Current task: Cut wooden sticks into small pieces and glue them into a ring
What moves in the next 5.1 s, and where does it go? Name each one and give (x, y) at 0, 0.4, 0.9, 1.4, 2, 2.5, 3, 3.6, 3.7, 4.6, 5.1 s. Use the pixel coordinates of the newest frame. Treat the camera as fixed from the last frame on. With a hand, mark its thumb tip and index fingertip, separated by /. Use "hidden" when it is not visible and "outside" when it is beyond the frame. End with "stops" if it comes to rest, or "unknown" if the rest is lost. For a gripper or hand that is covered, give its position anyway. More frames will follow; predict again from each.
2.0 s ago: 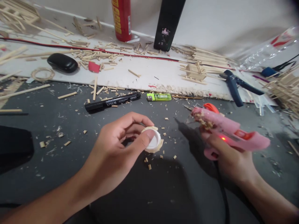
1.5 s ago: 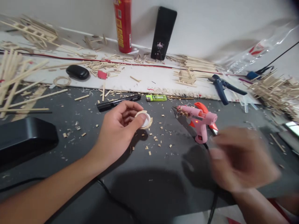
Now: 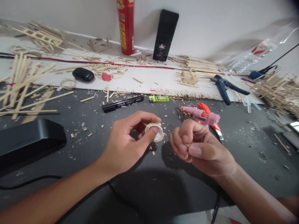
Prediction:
white bottle cap with wooden ring: (155, 133) (155, 134) (148, 123) (149, 125) (151, 126) (152, 125) (150, 124) (141, 113) (142, 114) (150, 124) (159, 137)
small cut wooden piece: (188, 146) (182, 137) (168, 135) hidden hidden hidden hidden hidden hidden hidden hidden
left hand: (158, 126)/(159, 124) (158, 128)/(161, 125) (150, 117)/(151, 115) (150, 120)/(153, 117) (152, 121)/(155, 117) (154, 120)/(155, 117) (151, 118)/(153, 114) (143, 108)/(144, 106) (143, 109)/(145, 107) (151, 121)/(152, 117) (159, 135)/(161, 131)
right hand: (186, 149)/(190, 144) (180, 141)/(179, 130) (169, 137)/(168, 134) (177, 146)/(177, 155) (176, 149)/(177, 154) (166, 149)/(166, 154) (170, 153)/(173, 157) (140, 153)/(139, 155) (140, 152)/(139, 154) (168, 134)/(173, 133) (167, 136)/(172, 133)

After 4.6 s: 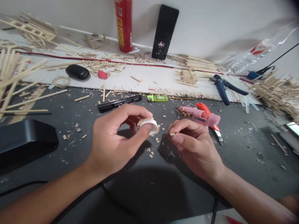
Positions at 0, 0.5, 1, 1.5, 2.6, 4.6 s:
white bottle cap with wooden ring: (149, 126) (158, 140) (159, 141) (159, 142) (159, 142) (156, 138)
small cut wooden piece: (172, 134) (168, 134) (166, 135) (166, 136) (164, 136) hidden
left hand: (149, 123)/(150, 119) (158, 138)/(160, 133) (158, 138)/(159, 135) (158, 138)/(159, 136) (159, 140)/(162, 139) (155, 132)/(159, 131)
right hand: (168, 136)/(173, 135) (167, 139)/(172, 136) (168, 138)/(170, 136) (168, 140)/(169, 136) (165, 136)/(168, 138) (257, 90)/(258, 87)

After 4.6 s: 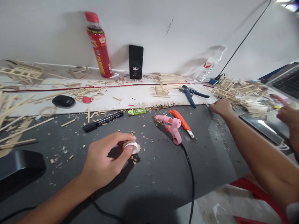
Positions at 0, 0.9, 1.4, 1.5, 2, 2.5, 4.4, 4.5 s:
white bottle cap with wooden ring: (132, 147) (135, 150) (169, 153) (173, 146) (160, 153) (166, 151) stops
long translucent glue stick: hidden (244, 140) (257, 140) (259, 140) (267, 139) (238, 150) (258, 128) (258, 129)
left hand: (130, 142)/(134, 141) (132, 147)/(137, 145) (175, 154)/(167, 120) (180, 148)/(170, 118) (168, 153)/(172, 153) (177, 158)/(179, 148) (175, 125)/(176, 127) (175, 126)/(175, 128)
right hand: (212, 95)/(213, 92) (197, 128)/(195, 126) (190, 127)/(187, 125) (190, 127)/(186, 125) (212, 133)/(206, 131) (187, 152)/(187, 152) (189, 121)/(189, 126) (188, 121)/(189, 127)

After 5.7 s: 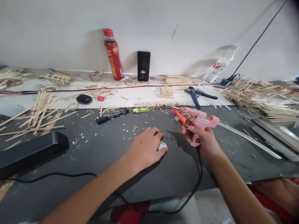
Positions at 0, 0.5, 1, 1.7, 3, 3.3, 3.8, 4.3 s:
white bottle cap with wooden ring: (162, 147) (163, 148) (139, 139) (138, 138) (121, 120) (118, 120) (111, 116) (107, 116)
pink hot glue gun: (198, 121) (198, 125) (170, 135) (162, 133) hidden (165, 127) stops
long translucent glue stick: (251, 139) (243, 139) (203, 134) (190, 134) hidden (205, 134) stops
left hand: (165, 146)/(162, 139) (163, 145)/(166, 145) (140, 137)/(140, 136) (141, 137)/(140, 136) (124, 118)/(122, 116) (122, 117)/(120, 115) (117, 112)/(113, 111) (114, 111)/(111, 110)
right hand: (187, 126)/(186, 127) (188, 131)/(188, 132) (165, 145)/(171, 147) (166, 148)/(154, 140) unknown

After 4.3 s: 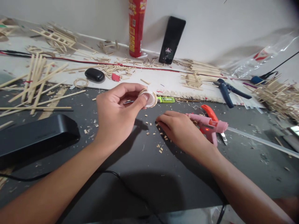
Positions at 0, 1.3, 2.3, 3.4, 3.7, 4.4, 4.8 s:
white bottle cap with wooden ring: (148, 99) (162, 115) (168, 124) (167, 125) (167, 125) stops
small cut wooden piece: hidden (185, 117) (174, 123) (172, 122) stops
left hand: (151, 94)/(148, 92) (156, 111)/(168, 110) (161, 121)/(167, 120) (160, 121)/(171, 121) (163, 119)/(169, 119) (165, 123)/(172, 122) (163, 120)/(170, 120)
right hand: (161, 122)/(158, 127) (180, 119)/(185, 116) (172, 125)/(178, 121) (170, 126)/(174, 122) (171, 120)/(173, 123) (169, 124)/(172, 128) (170, 120)/(172, 125)

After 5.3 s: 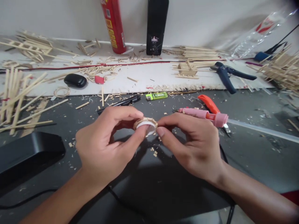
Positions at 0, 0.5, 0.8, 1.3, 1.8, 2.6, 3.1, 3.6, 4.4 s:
white bottle cap with wooden ring: (146, 126) (149, 132) (149, 133) (149, 135) (155, 123) (150, 137) (149, 141) (147, 143) (144, 133)
left hand: (142, 122)/(142, 116) (147, 124)/(141, 120) (149, 126)/(141, 118) (148, 132)/(142, 118) (145, 123)/(141, 118) (146, 128)/(145, 128) (146, 130)/(145, 129) unknown
right hand: (159, 129)/(155, 134) (160, 137)/(159, 144) (159, 136)/(159, 145) (160, 136)/(160, 145) (169, 127)/(168, 138) (156, 136)/(147, 124) (154, 138)/(152, 133) (152, 141)/(150, 138) (153, 136)/(152, 124)

